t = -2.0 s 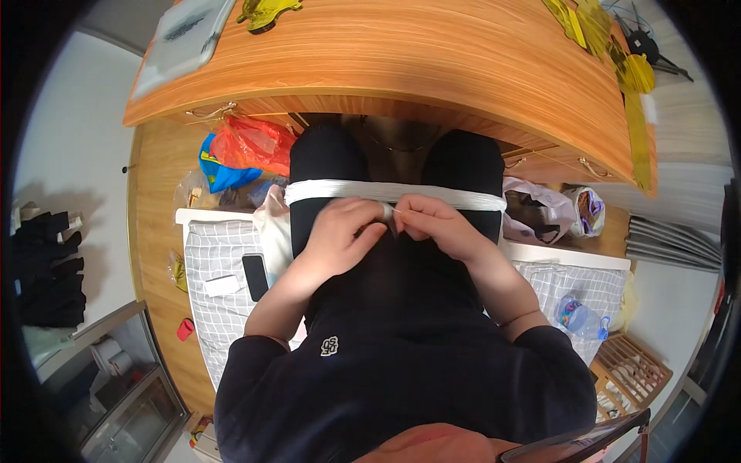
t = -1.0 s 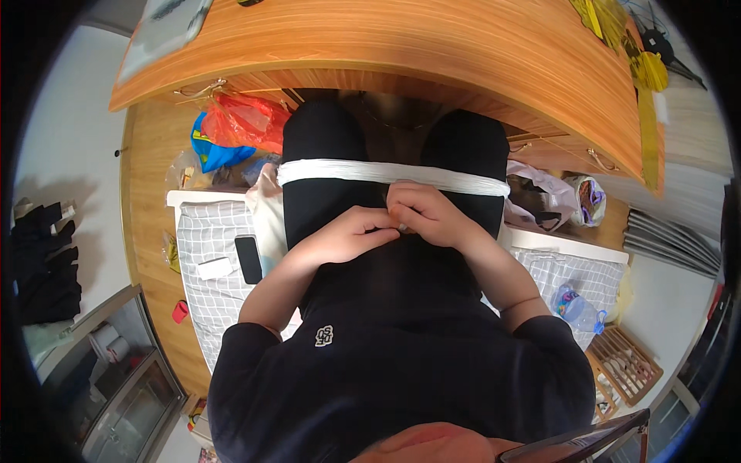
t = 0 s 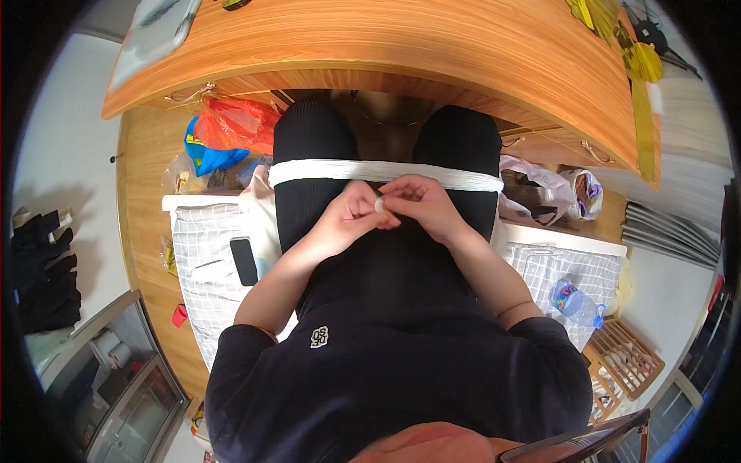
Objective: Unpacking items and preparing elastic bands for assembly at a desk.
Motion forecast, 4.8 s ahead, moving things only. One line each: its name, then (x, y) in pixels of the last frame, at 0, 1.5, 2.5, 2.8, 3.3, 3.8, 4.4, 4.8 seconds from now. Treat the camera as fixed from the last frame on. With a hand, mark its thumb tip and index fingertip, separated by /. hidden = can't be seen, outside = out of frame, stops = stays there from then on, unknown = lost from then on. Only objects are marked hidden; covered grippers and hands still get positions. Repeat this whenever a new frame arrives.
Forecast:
white elastic string coil: (380, 205) (657, 123) hidden hidden hidden hidden (646, 123) (646, 123)
left hand: (380, 214)/(376, 205) (226, 256)/(209, 264) (236, 267)/(217, 258) (259, 271)/(246, 254) (355, 237)/(348, 236) (372, 175)/(380, 156) stops
right hand: (389, 203)/(382, 193) (663, 126)/(664, 128) (652, 139)/(652, 135) (647, 143)/(650, 138) (406, 170)/(401, 150) (399, 169)/(399, 164) (399, 165)/(398, 161) (395, 170)/(396, 167)

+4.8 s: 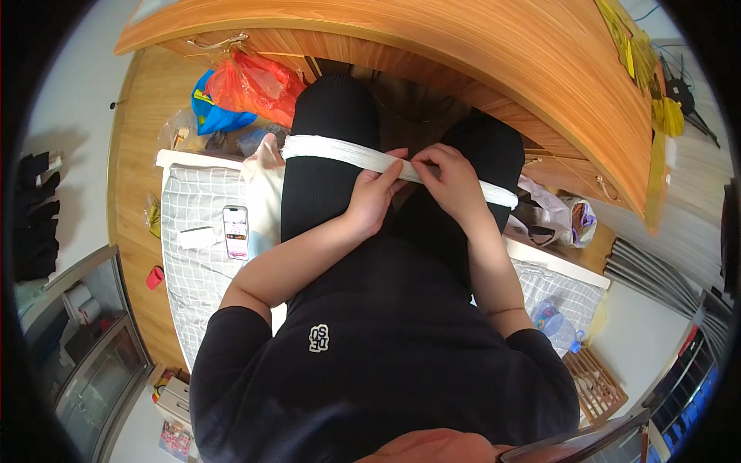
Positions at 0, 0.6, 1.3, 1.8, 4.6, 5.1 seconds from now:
white elastic string coil: hidden hidden (407, 160) (482, 197) (415, 195) (374, 200)
right hand: (420, 165)/(421, 162) (418, 165)/(420, 160) (415, 161)/(417, 157) (500, 202)/(492, 198) (707, 276)/(707, 256) (529, 248)/(475, 179)

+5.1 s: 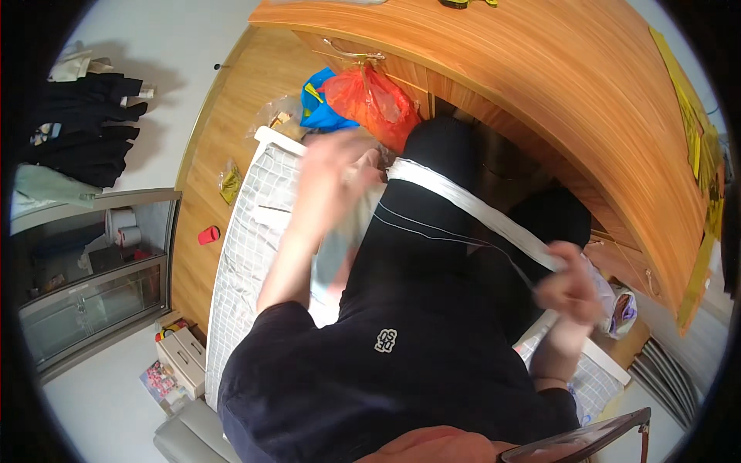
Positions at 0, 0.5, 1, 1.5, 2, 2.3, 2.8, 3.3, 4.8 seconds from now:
white elastic string coil: (463, 240) (390, 218) (490, 216) (470, 216) (405, 223) (390, 228) (390, 211) (384, 217) (431, 239)
left hand: (375, 175)/(371, 140) (484, 271)/(489, 256) (484, 227)/(486, 226) (463, 219)/(451, 229) (393, 184)/(398, 202) (375, 231)/(390, 218) (369, 226)/(383, 204) (345, 213)/(373, 226) (391, 215)/(417, 249)
right hand: (574, 315)/(547, 245) (494, 253)/(477, 203) (493, 232)/(477, 227) (482, 210)/(478, 229) (426, 207)/(423, 216) (412, 208)/(412, 219) (411, 211)/(409, 221) (414, 234)/(422, 253) (457, 230)/(455, 253)

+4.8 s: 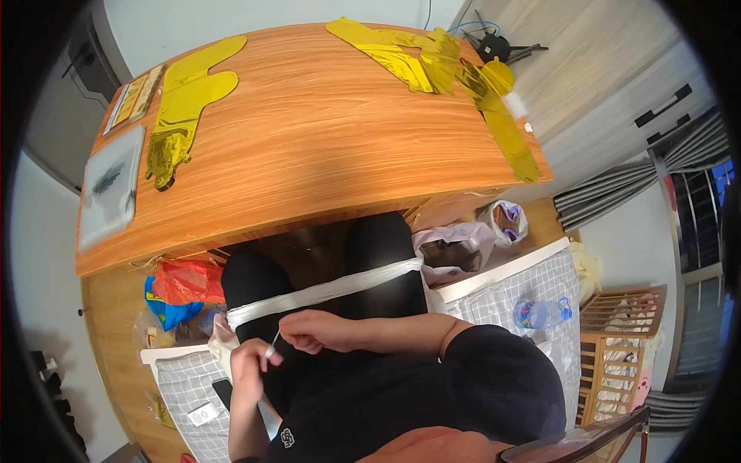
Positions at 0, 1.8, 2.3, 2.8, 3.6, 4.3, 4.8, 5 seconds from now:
white elastic string coil: (271, 350) (284, 345) hidden hidden (553, 142) (532, 136) stops
left hand: (231, 357)/(272, 362) (292, 352)/(297, 341) (322, 354)/(326, 353) (325, 351)/(321, 344) (317, 335)/(316, 320) (312, 331)/(315, 325) (316, 317)/(326, 309) (308, 295)/(312, 287)
right hand: (283, 329)/(296, 344) (289, 347)/(294, 350) (317, 350)/(323, 345) (328, 346)/(337, 344) (557, 145)/(556, 143) (538, 136)/(539, 142) (508, 172)/(508, 166) (386, 257)/(383, 252)

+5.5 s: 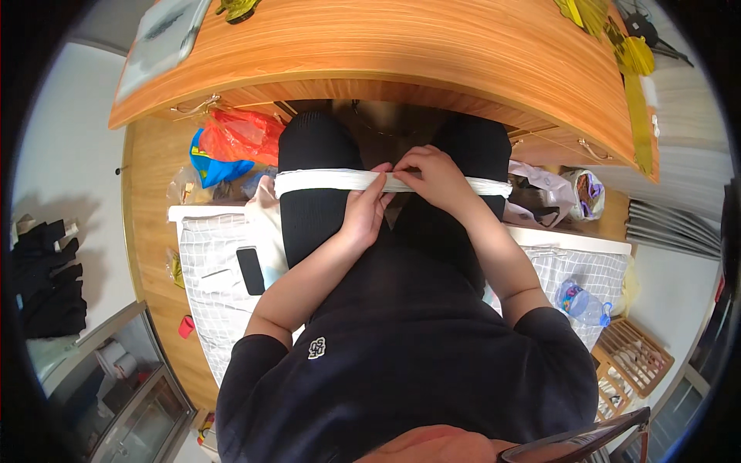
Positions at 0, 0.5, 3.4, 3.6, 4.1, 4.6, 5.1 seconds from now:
white elastic string coil: hidden (379, 165) (400, 160) (545, 184) (431, 210) (355, 223) (383, 194)
left hand: (380, 175)/(386, 165) (382, 176)/(387, 168) (187, 169)/(198, 189) (201, 183)/(208, 201) (382, 255)/(384, 229) (349, 220)/(350, 217) (347, 199)/(358, 215)
right hand: (401, 176)/(401, 172) (403, 166)/(405, 163) (700, 206)/(694, 189) (701, 217)/(691, 179) (369, 247)/(341, 232) (373, 231)/(361, 238) (361, 232)/(355, 236)

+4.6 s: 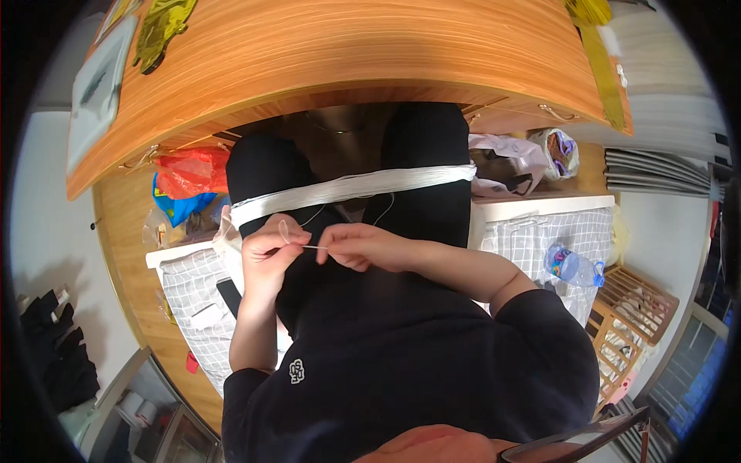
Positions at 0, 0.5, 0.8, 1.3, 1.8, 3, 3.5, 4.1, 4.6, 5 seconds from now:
white elastic string coil: (310, 247) (333, 210) (317, 239) (327, 226) (332, 251) (348, 275) (323, 290) (333, 312) (320, 232) (310, 250)
left hand: (303, 246)/(304, 243) (300, 221)/(316, 233) (293, 222)/(311, 218) (321, 249)/(316, 243) (313, 252)/(309, 272) (269, 311)/(324, 310) (297, 294)/(322, 291) (317, 316)/(334, 298) (330, 265)/(325, 256) (297, 298)/(329, 247)
right hand: (330, 250)/(321, 259) (315, 257)/(312, 261) (327, 274)/(322, 275) (342, 237)/(333, 254) (351, 255)/(359, 271) (365, 269)/(374, 284) (366, 275)/(380, 285) (358, 269)/(365, 282) (354, 267)/(355, 274) (348, 258)/(352, 264)

